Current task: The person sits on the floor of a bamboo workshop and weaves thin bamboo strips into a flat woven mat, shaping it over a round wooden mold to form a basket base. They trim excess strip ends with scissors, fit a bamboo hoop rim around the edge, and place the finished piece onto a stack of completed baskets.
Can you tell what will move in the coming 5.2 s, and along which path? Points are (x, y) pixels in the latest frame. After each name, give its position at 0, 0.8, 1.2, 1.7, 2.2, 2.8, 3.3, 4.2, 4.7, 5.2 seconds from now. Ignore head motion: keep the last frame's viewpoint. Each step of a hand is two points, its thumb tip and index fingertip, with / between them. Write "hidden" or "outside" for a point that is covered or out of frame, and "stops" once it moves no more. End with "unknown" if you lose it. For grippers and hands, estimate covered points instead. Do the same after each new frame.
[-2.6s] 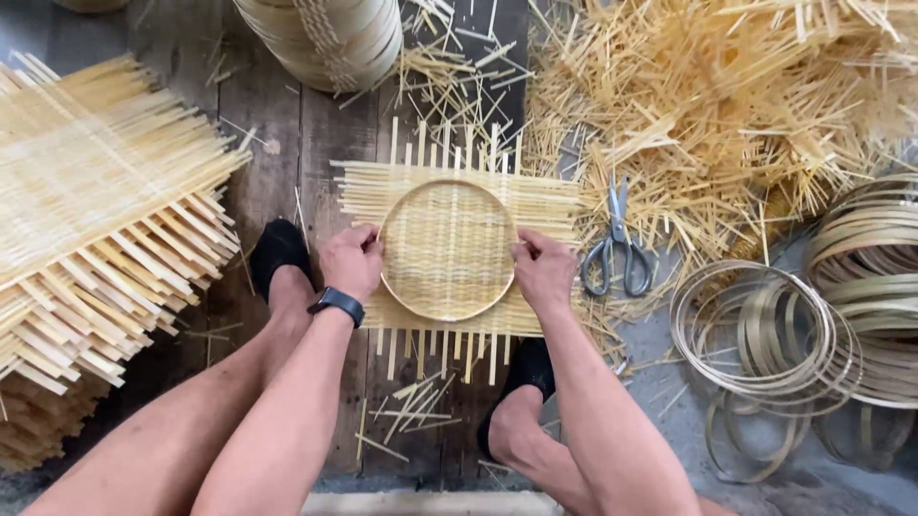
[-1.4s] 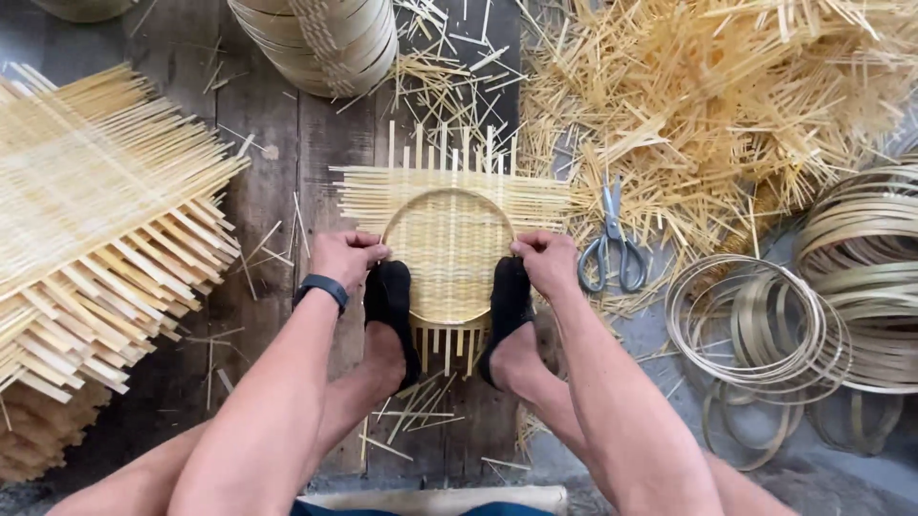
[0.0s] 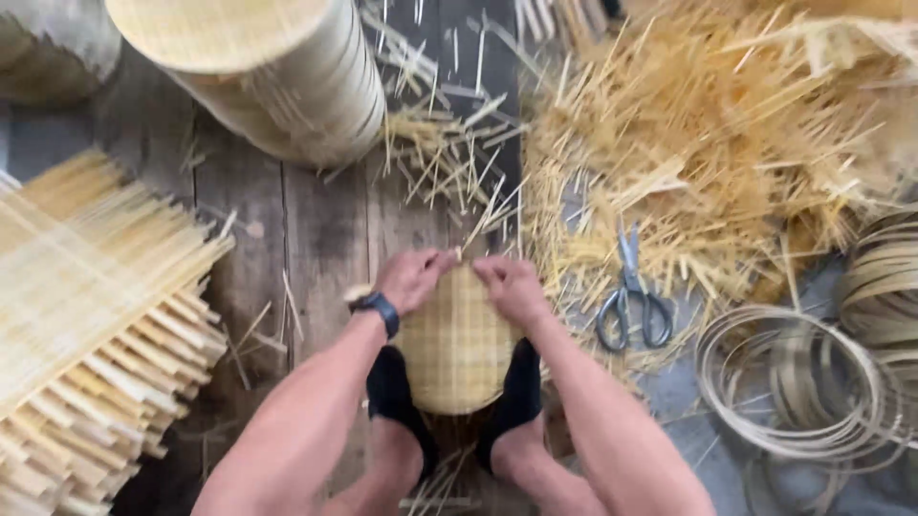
metal scissors: (631, 291) (631, 291) (624, 276) (635, 329) (556, 371) (523, 324) (593, 366) (635, 316) (635, 316) (622, 308)
round wooden mold: hidden (496, 318) (471, 321) (474, 326) (457, 327) (440, 340) (459, 328) (478, 339) (483, 344) (508, 338)
woven bamboo mat (basket base): (453, 337) (489, 300) (484, 312) (477, 360) (443, 339) (433, 348) (449, 335) (478, 358) (483, 366) (507, 360)
left hand: (453, 254)/(446, 266) (492, 339)/(484, 330) (442, 366)/(437, 341) (467, 371)/(501, 333) (470, 351)/(452, 292) (429, 368)/(469, 315) (489, 350)/(454, 278) (491, 267)/(478, 273) (490, 302)/(485, 273) (523, 376)/(529, 311)
right hand: (480, 264)/(480, 262) (701, 338)/(710, 358) (610, 315)/(639, 299) (597, 361)/(600, 354) (520, 355)/(527, 347) (525, 342)/(530, 344) (576, 384)/(599, 386) (540, 321)/(530, 311) (524, 324)/(538, 309) (612, 344)/(643, 327)

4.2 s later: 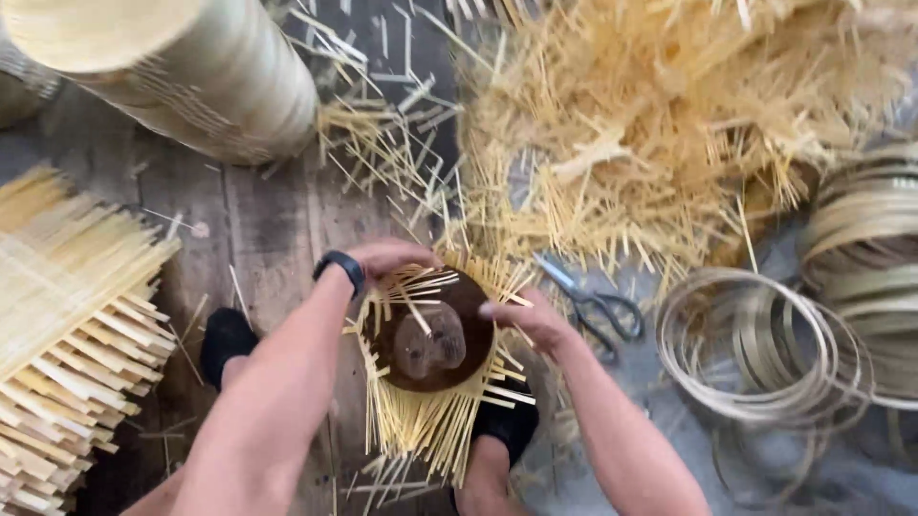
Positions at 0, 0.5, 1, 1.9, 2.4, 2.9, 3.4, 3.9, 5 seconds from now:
metal scissors: (588, 304) (588, 304) (583, 297) (560, 355) (519, 308) (521, 292) (513, 298) (500, 294) (516, 293)
round wooden mold: (433, 333) (438, 337) (446, 329) (425, 308) (427, 314) (427, 319) (423, 320) stops
woven bamboo mat (basket base): (433, 351) (438, 359) (446, 351) (431, 324) (430, 330) (424, 337) (406, 329) (406, 320) (419, 310)
left hand: (439, 261)/(435, 269) (444, 296)/(441, 268) (465, 366)/(464, 301) (453, 328)/(409, 271) (451, 336)/(430, 276) (440, 352)/(448, 292) (457, 338)/(392, 297) (457, 347)/(413, 290) (434, 366)/(444, 299)
right hand: (492, 313)/(486, 304) (476, 316)/(493, 301) (576, 333)/(608, 315) (569, 377)/(585, 362) (537, 323)/(549, 309) (530, 312)/(549, 296) (520, 318)/(541, 293) (522, 313)/(536, 290) (527, 311)/(541, 285)

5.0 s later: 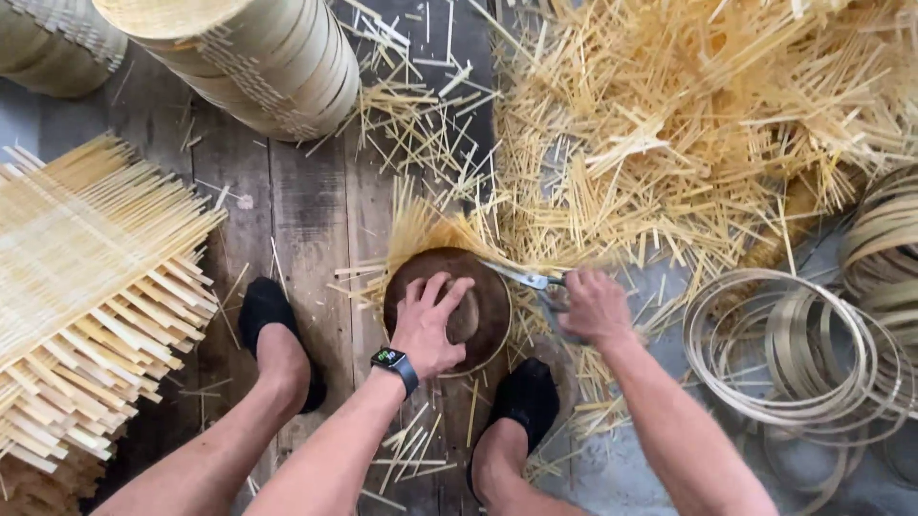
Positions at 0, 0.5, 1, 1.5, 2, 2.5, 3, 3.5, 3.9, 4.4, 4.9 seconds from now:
metal scissors: (542, 284) (533, 300) (522, 297) (521, 284) (531, 291) (618, 212) (626, 238) stops
round wooden mold: (448, 310) (447, 308) (441, 312) (440, 311) (442, 316) (444, 317) (456, 328) (459, 325) (457, 324) (456, 309) (475, 315)
woven bamboo mat (basket base): (445, 294) (456, 297) (448, 305) (444, 309) (444, 314) (445, 317) (457, 328) (459, 324) (458, 324) (456, 313) (459, 290)
bamboo hoop: (448, 312) (447, 311) (441, 314) (440, 312) (442, 317) (444, 317) (456, 328) (459, 325) (457, 324) (456, 312) (462, 295)
left hand: (458, 350)/(470, 283) (469, 345)/(463, 283) (465, 339)/(449, 269) (456, 350)/(465, 282) (446, 361)/(477, 307) (455, 310)/(448, 266) (463, 261)/(457, 261) (417, 266)/(410, 271) (403, 312)/(392, 310) (421, 346)/(424, 341) (423, 346)/(419, 317)
right hand: (552, 302)/(568, 277) (537, 304)/(560, 265) (540, 304)/(558, 288) (558, 310)/(556, 274) (561, 308)/(561, 300) (606, 248)/(640, 257) (508, 298)/(513, 299) (515, 322)/(520, 320) (516, 332)/(516, 338) (503, 346)/(498, 344) (472, 344)/(516, 283)

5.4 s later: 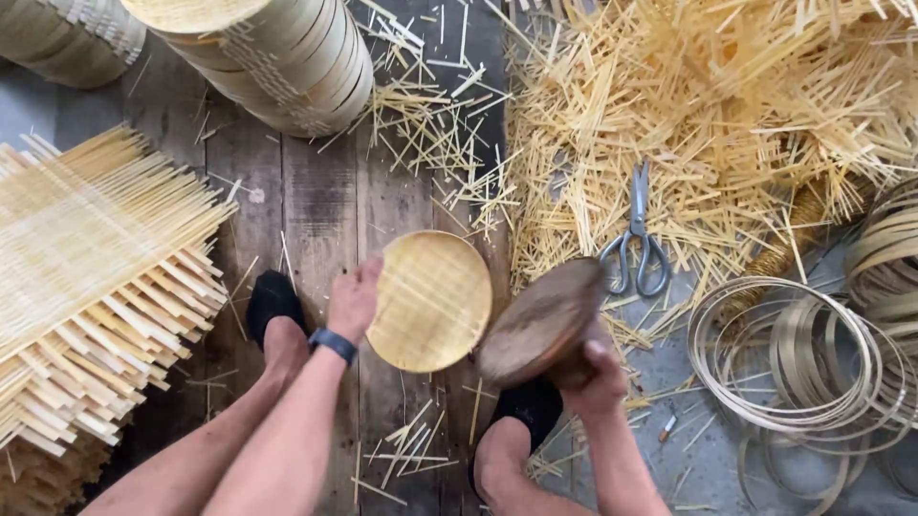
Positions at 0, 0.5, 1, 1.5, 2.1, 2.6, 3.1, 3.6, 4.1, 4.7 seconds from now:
round wooden mold: (545, 325) (571, 329) (498, 346) (493, 346) (436, 294) (421, 302) (421, 293) (402, 288) hidden hidden
woven bamboo mat (basket base): (427, 301) (420, 289) outside outside outside stops
bamboo hoop: (427, 301) (421, 289) outside outside hidden hidden hidden hidden hidden hidden
woven bamboo mat: (86, 236) (86, 236) (86, 236) (86, 236) (86, 236) outside outside outside (429, 290) (430, 299)
left hand: (376, 258)/(381, 274) (451, 353)/(464, 322) (230, 31)/(262, 22) (214, 46)/(237, 14) (391, 281)/(386, 282) (293, 273)/(299, 271) (297, 298)/(301, 281) (331, 343)/(346, 305) (439, 394)/(448, 356) (408, 322)/(376, 282)
right hand: (590, 350)/(571, 306) (618, 348)/(594, 320) (542, 362)/(539, 321) (539, 360)/(534, 323) (520, 297)/(482, 288) (504, 320)/(491, 331) (505, 318)/(489, 336) (532, 301)/(511, 303) (541, 309)/(537, 297) (564, 311)/(575, 288)

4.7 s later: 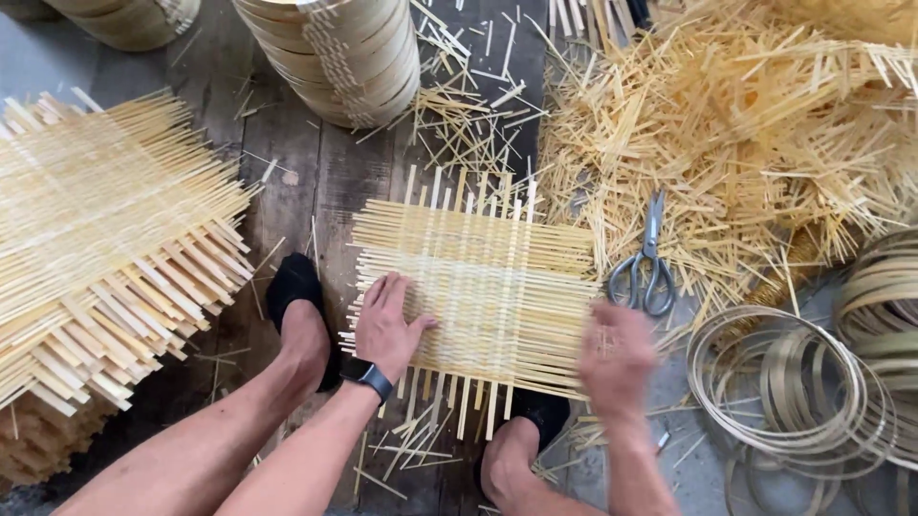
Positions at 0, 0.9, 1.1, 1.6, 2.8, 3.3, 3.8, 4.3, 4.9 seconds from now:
woven bamboo mat: (466, 298) (470, 283) (476, 282) (479, 289) (465, 311) stops
bamboo hoop: hidden hidden (800, 377) (865, 307) (480, 297) (480, 294) (470, 281) (465, 282) (470, 294)
left hand: (433, 320)/(406, 278) (439, 350)/(482, 315) (445, 361)/(483, 312) (448, 358)/(482, 311) (454, 235)/(461, 304) (390, 207)/(408, 228) (385, 229)/(393, 245) (400, 270)/(394, 256) (406, 281)/(401, 270)
right hand: (591, 321)/(603, 301) (631, 326)/(649, 316) (830, 369)/(878, 375) (903, 351)/outside (485, 300)/(489, 295) (600, 233)/(570, 261) (541, 269)/(550, 262) (532, 284)/(542, 279) (536, 289)/(544, 288)

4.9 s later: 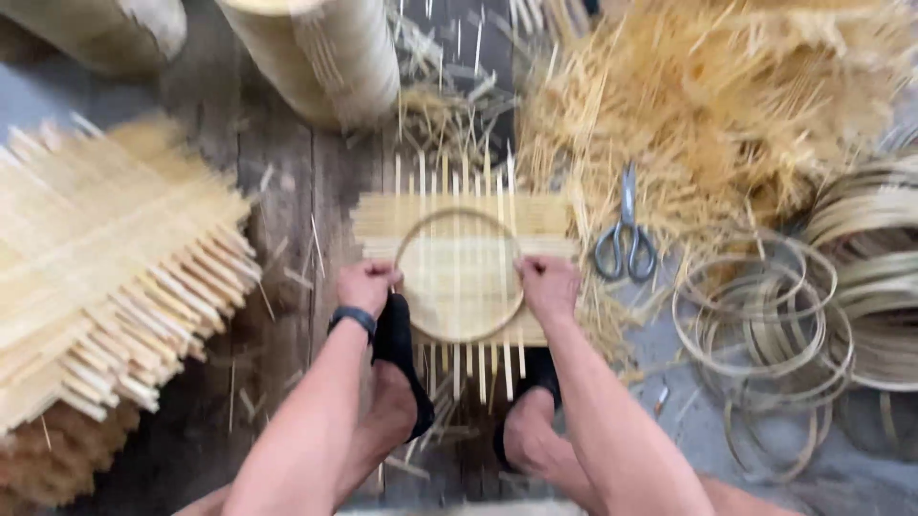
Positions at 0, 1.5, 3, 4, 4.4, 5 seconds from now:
metal scissors: (625, 229) (625, 229) (625, 229) (610, 233) (608, 290) (532, 262)
round wooden mold: hidden hidden hidden (457, 254) (473, 265) (473, 264)
woven bamboo mat: (459, 272) (477, 224) (466, 246) (492, 226) (507, 250) (501, 242)
left hand: (397, 272)/(391, 263) (464, 211)/(465, 211) (462, 234)/(450, 220) (497, 285)/(444, 226) (475, 304)/(487, 244) (488, 294)/(482, 240)
right hand: (519, 261)/(526, 260) (437, 329)/(438, 280) (546, 208)/(531, 212) (597, 268)/(625, 254) (583, 297)/(601, 297) (559, 278)/(568, 269)

